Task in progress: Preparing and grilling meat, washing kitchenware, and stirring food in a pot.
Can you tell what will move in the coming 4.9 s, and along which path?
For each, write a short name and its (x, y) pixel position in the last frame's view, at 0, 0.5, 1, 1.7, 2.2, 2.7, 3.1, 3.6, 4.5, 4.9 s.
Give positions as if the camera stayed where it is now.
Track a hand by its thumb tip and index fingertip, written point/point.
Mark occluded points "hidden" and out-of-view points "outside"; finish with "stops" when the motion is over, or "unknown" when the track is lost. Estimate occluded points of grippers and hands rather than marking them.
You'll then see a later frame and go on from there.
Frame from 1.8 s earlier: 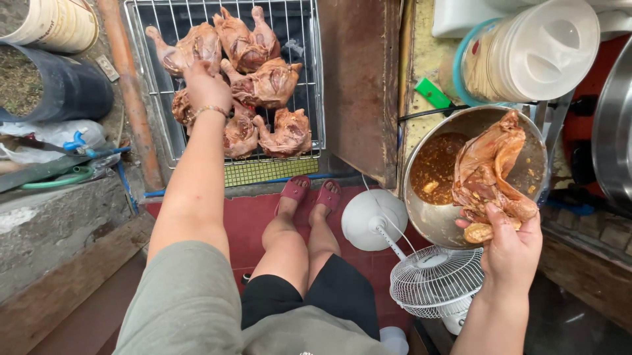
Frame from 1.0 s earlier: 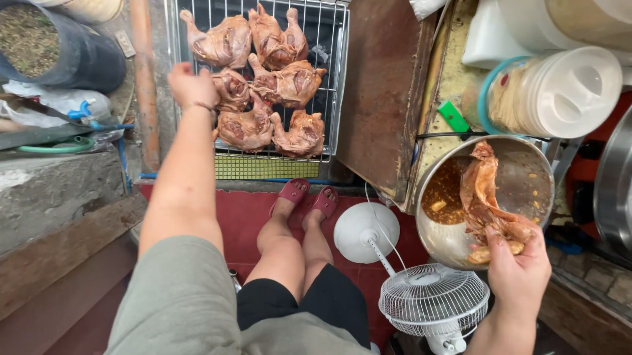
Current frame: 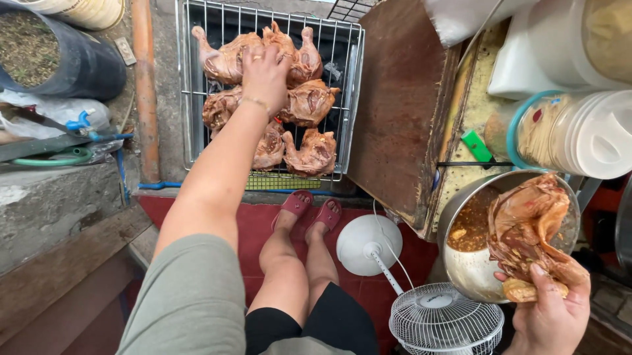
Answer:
marinated chicken leg quarter: (528, 229) (528, 235) (522, 226) (515, 224) (512, 226) (513, 226) (512, 226) (516, 228) stops
marinated chicken leg quarter: (269, 148) (269, 148) (269, 148) (256, 146) (238, 139) (243, 146) stops
yellow ginger slice: (523, 291) (521, 296) (519, 287) (515, 284) (511, 286) (510, 288) (511, 289) (512, 291) stops
left hand: (277, 85)/(286, 62) (281, 66)/(289, 45) (240, 157)/(230, 140) (255, 153)/(234, 142) (220, 135)/(218, 131) (215, 128)/(209, 123) (223, 115)/(210, 95) (269, 121)/(269, 96) (285, 107)/(286, 94) (288, 119)/(290, 92)
right hand: (539, 272)/(548, 263) (538, 274)/(546, 269) (533, 265)/(544, 259) (525, 263)/(539, 255) (522, 264)/(536, 255) (522, 265)/(535, 258) (523, 268)/(535, 261) (526, 269)/(540, 265) (528, 273)/(541, 269) (531, 270)/(543, 267)

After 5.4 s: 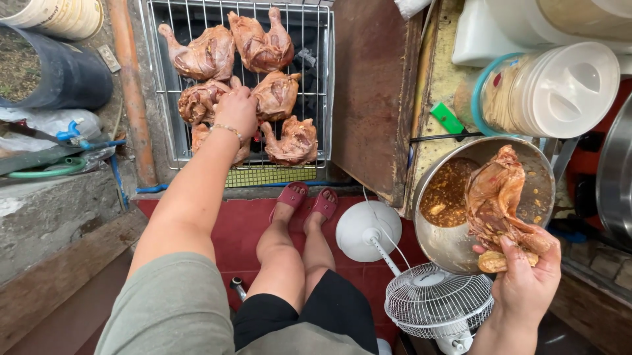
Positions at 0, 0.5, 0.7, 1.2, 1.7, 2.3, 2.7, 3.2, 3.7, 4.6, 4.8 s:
marinated chicken leg quarter: (498, 199) (496, 198) (486, 206) (486, 217) (502, 199) (523, 226) (499, 233) (394, 121) (311, 49) (318, 47) (317, 49)
yellow ginger slice: (496, 261) (501, 271) (505, 275) (518, 257) (507, 234) (525, 258) (534, 266) (524, 252) (517, 263) (508, 250) (507, 250)
left hand: (254, 120)/(253, 103) (402, 176)/(404, 139) (500, 207)/(529, 136) (465, 204)/(474, 195) (488, 204)/(477, 191) (500, 238)/(560, 230) (457, 255)/(479, 230) (370, 165)/(369, 134) (311, 69)/(301, 55) (307, 37)/(311, 25) (307, 33)/(307, 25)
right hand: (511, 239)/(524, 234) (514, 247)/(525, 228) (513, 252)/(523, 231) (512, 229)/(504, 207) (517, 205)/(528, 195) (543, 224)/(546, 220) (532, 227)/(543, 222) (523, 222)/(525, 205) (523, 239)/(521, 222) (510, 231)/(509, 224) (509, 232)/(509, 224)

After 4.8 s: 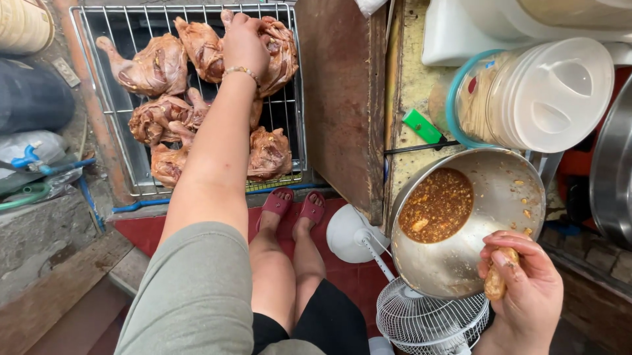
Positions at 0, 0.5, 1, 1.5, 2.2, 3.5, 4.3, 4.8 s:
yellow ginger slice: (497, 277) (498, 275) (500, 274) (499, 275) (483, 255) outside outside outside
left hand: (264, 39)/(263, 30) (257, 35)/(261, 31) (264, 13)/(265, 14) (270, 24)/(264, 20) (376, 171)/(381, 166) outside/(470, 339) outside outside
right hand: (498, 256)/(497, 248) (501, 251)/(501, 245) (500, 252)/(501, 246) (500, 254)/(502, 247) (495, 229)/(493, 220) (539, 256)/(498, 224) outside outside

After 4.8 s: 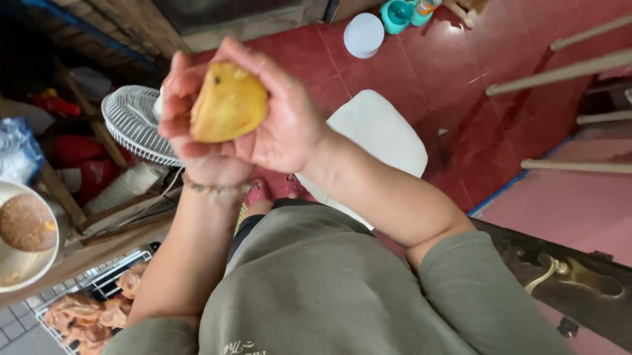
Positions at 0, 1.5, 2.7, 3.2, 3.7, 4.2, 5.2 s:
yellow ginger slice: (228, 103) outside outside outside outside outside outside
left hand: (165, 91)/(181, 67) outside outside outside outside outside outside
right hand: (248, 45)/(198, 92) outside outside outside outside outside outside

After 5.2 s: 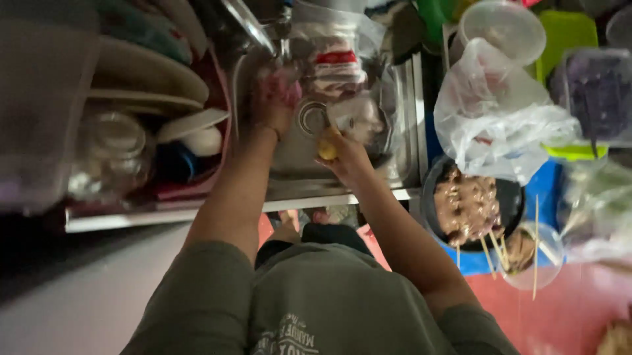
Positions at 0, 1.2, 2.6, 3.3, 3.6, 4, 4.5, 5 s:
thin translucent plastic bag: (494, 120) (494, 120) outside outside outside outside outside outside
crumpled pink wrapper: (282, 89) hidden (407, 177) hidden hidden hidden hidden hidden
left hand: (293, 91)/(286, 76) (463, 68)/(493, 27) outside outside outside outside outside outside
right hand: (335, 133)/(332, 131) (364, 170)/(360, 159) (610, 203)/outside outside outside outside outside outside

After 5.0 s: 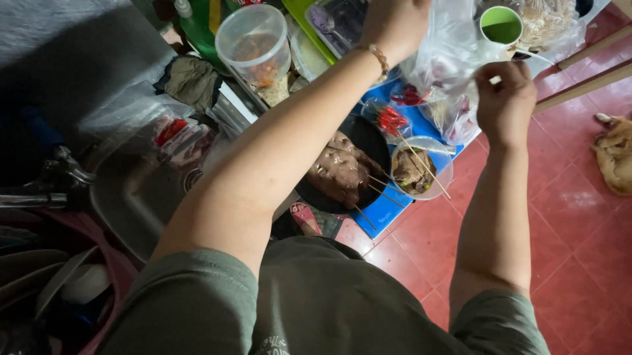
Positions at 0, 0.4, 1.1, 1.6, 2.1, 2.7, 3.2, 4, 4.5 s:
yellow ginger slice: hidden hidden hidden hidden (193, 236) (176, 162) hidden hidden hidden
thin translucent plastic bag: (449, 47) (462, 45) (289, 96) (171, 183) (189, 176) (190, 181) (157, 178) hidden hidden
crumpled pink wrapper: hidden hidden hidden hidden (173, 218) (70, 193) (137, 212) hidden hidden
left hand: outside/(423, 4) (440, 16)/(432, 12) (218, 67)/(233, 84) (206, 221)/(205, 219) (199, 218)/(196, 218) (147, 160)/(151, 158) (190, 195)/(178, 187) unknown
right hand: (484, 79)/(485, 73) (526, 54)/(518, 51) (342, 124)/(335, 112) (187, 164)/(178, 137) (194, 154)/(184, 126) (179, 141)/(164, 133) (147, 164)/(125, 150) unknown

